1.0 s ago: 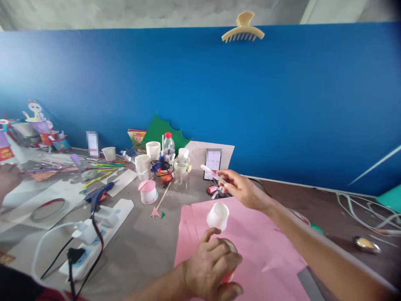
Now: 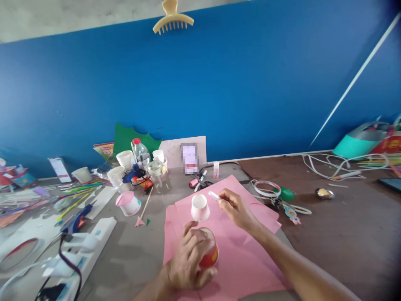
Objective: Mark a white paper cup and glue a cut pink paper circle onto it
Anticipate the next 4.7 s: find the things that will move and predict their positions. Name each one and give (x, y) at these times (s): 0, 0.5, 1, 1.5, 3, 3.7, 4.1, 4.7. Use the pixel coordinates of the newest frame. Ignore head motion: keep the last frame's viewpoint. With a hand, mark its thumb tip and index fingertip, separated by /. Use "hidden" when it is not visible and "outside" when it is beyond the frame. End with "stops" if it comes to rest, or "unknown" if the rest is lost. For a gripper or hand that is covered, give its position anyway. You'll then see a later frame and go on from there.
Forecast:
white marker pen: (216, 196) (222, 195) (221, 195) (223, 195) (204, 222) (198, 216) (219, 197) (239, 187)
white marker cap: (211, 193) (217, 192) (216, 193) hidden (195, 225) (185, 217) (160, 203) (188, 219)
left hand: (213, 271)/(214, 245) (213, 272)/(214, 247) (213, 273)/(214, 247) (215, 274)/(215, 246) (197, 229)/(196, 226) (188, 219)/(192, 215) (158, 201)/(162, 203) (186, 248)/(190, 225)
right hand: (219, 200)/(222, 205) (225, 196)/(225, 198) (225, 197)/(225, 198) (222, 196)/(217, 197) (208, 223)/(200, 217) (204, 219)/(198, 213) (219, 199)/(218, 201) (240, 182)/(233, 180)

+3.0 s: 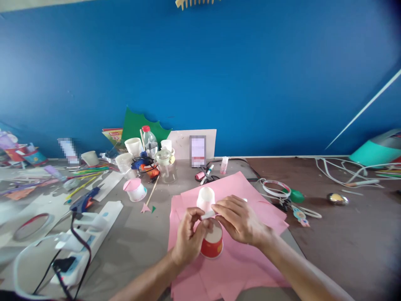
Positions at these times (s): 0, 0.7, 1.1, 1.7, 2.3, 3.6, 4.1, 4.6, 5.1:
white marker pen: (212, 214) (207, 207) (229, 191) (251, 183) (261, 184) (220, 232) (221, 232) stops
white marker cap: (204, 217) (194, 207) (168, 191) (199, 210) (216, 237) (194, 207) (200, 211) stops
left hand: (205, 220)/(203, 217) (197, 210)/(201, 206) (167, 189)/(170, 192) (196, 238)/(201, 215) (209, 240)/(216, 240) (189, 202)/(193, 204) (198, 209)/(203, 210) stops
right hand: (217, 215)/(209, 209) (213, 211)/(207, 205) (229, 193)/(227, 195) (253, 178)/(245, 175) (247, 180)/(251, 178) (212, 253)/(206, 219) (216, 255)/(208, 220) stops

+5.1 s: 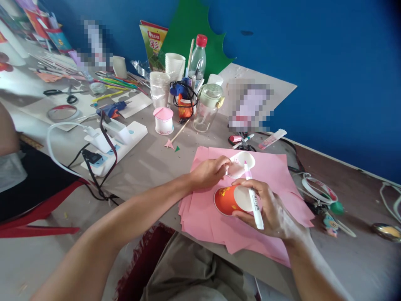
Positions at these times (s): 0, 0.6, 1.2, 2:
red paper cup: (232, 200) (233, 199) (244, 206) (242, 194)
left hand: (226, 167)/(230, 168) (225, 167)/(231, 167) (237, 195)/(246, 196) (247, 211)/(248, 210)
right hand: (234, 211)/(242, 184) (234, 211)/(242, 183) (235, 211)/(242, 183) (243, 206)/(241, 186)

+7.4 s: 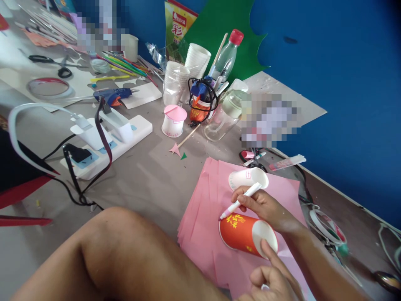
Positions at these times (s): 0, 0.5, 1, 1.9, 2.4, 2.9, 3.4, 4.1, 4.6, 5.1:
red paper cup: hidden hidden (246, 233) hidden hidden hidden hidden hidden hidden (326, 250)
white marker pen: (241, 201) (251, 198) (291, 227) outside outside (238, 294) (233, 299) outside (325, 262) (366, 250)
right hand: (237, 194)/(235, 206) (248, 193)/(242, 200) (275, 220)/(266, 221) outside (250, 300)/(248, 282) (232, 269)/(223, 252) (230, 277)/(221, 261) outside/(286, 291) (279, 260)/(312, 241) (321, 253)/(348, 229)

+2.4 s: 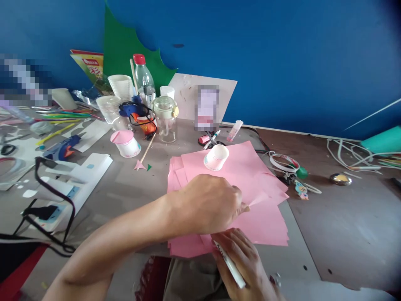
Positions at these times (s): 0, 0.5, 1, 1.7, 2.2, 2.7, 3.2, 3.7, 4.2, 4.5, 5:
red paper cup: hidden hidden hidden hidden hidden (236, 183) (243, 167) (261, 168) stops
white marker pen: (230, 264) (208, 251) (206, 259) (262, 249) (272, 200) (335, 180) (295, 159) hidden (250, 198) (239, 193) (243, 193)
white marker cap: hidden hidden hidden hidden hidden (241, 151) (215, 155) (217, 154) (240, 150) (242, 148) (275, 145)
left hand: (244, 207)/(223, 209) (240, 208)/(226, 209) (239, 207)/(228, 208) (240, 208)/(226, 209) (239, 199)/(225, 209) (193, 157)/(197, 151) (189, 149)/(185, 144) (187, 149)/(186, 147) (195, 151)/(193, 149) (198, 153)/(195, 151) (202, 157)/(202, 157)
right hand: (221, 249)/(210, 237) (207, 235)/(195, 227) (208, 243)/(197, 234) (253, 239)/(247, 229) (232, 209)/(244, 184) (247, 188)/(255, 164) (247, 169)/(257, 151) (240, 226)/(221, 193) (216, 199)/(205, 187) (216, 196)/(205, 183) (218, 193)/(206, 183)

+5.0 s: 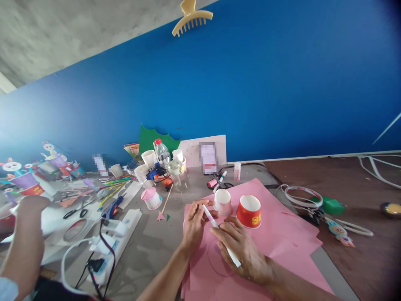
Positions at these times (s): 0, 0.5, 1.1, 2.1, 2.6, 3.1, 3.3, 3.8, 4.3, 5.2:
red paper cup: (249, 211) (249, 211) (249, 211) (249, 211) (249, 211) (256, 208) (249, 213) (259, 187) (247, 168) (239, 167)
white paper cup: (222, 201) (222, 201) (222, 201) (222, 201) (222, 201) (222, 201) (222, 201) (222, 201) (222, 201) (218, 188)
white marker pen: (223, 238) (224, 241) (193, 218) (182, 205) (189, 205) stops
white marker cap: (206, 209) (205, 212) (186, 193) (179, 200) (186, 198) stops
pink paper sheet: (262, 242) (262, 242) (262, 242) (262, 242) (264, 244) (248, 256) (247, 250) (249, 246) (248, 244) (251, 248)
left hand: (205, 205)/(208, 204) (205, 206)/(210, 207) (189, 194)/(186, 191) (198, 208)/(197, 202) (205, 208)/(204, 200) (205, 216)/(206, 218) (204, 211)/(208, 211) (205, 211)/(207, 207) (205, 213)/(200, 195) (209, 217)/(215, 210)
right hand: (222, 240)/(208, 230) (223, 240)/(207, 233) (220, 234)/(214, 213) (221, 238)/(214, 228) (224, 230)/(217, 219) (234, 217)/(228, 202) (241, 209)/(245, 185) (256, 182)/(260, 168) (245, 162)/(254, 151) (220, 185)/(221, 171)

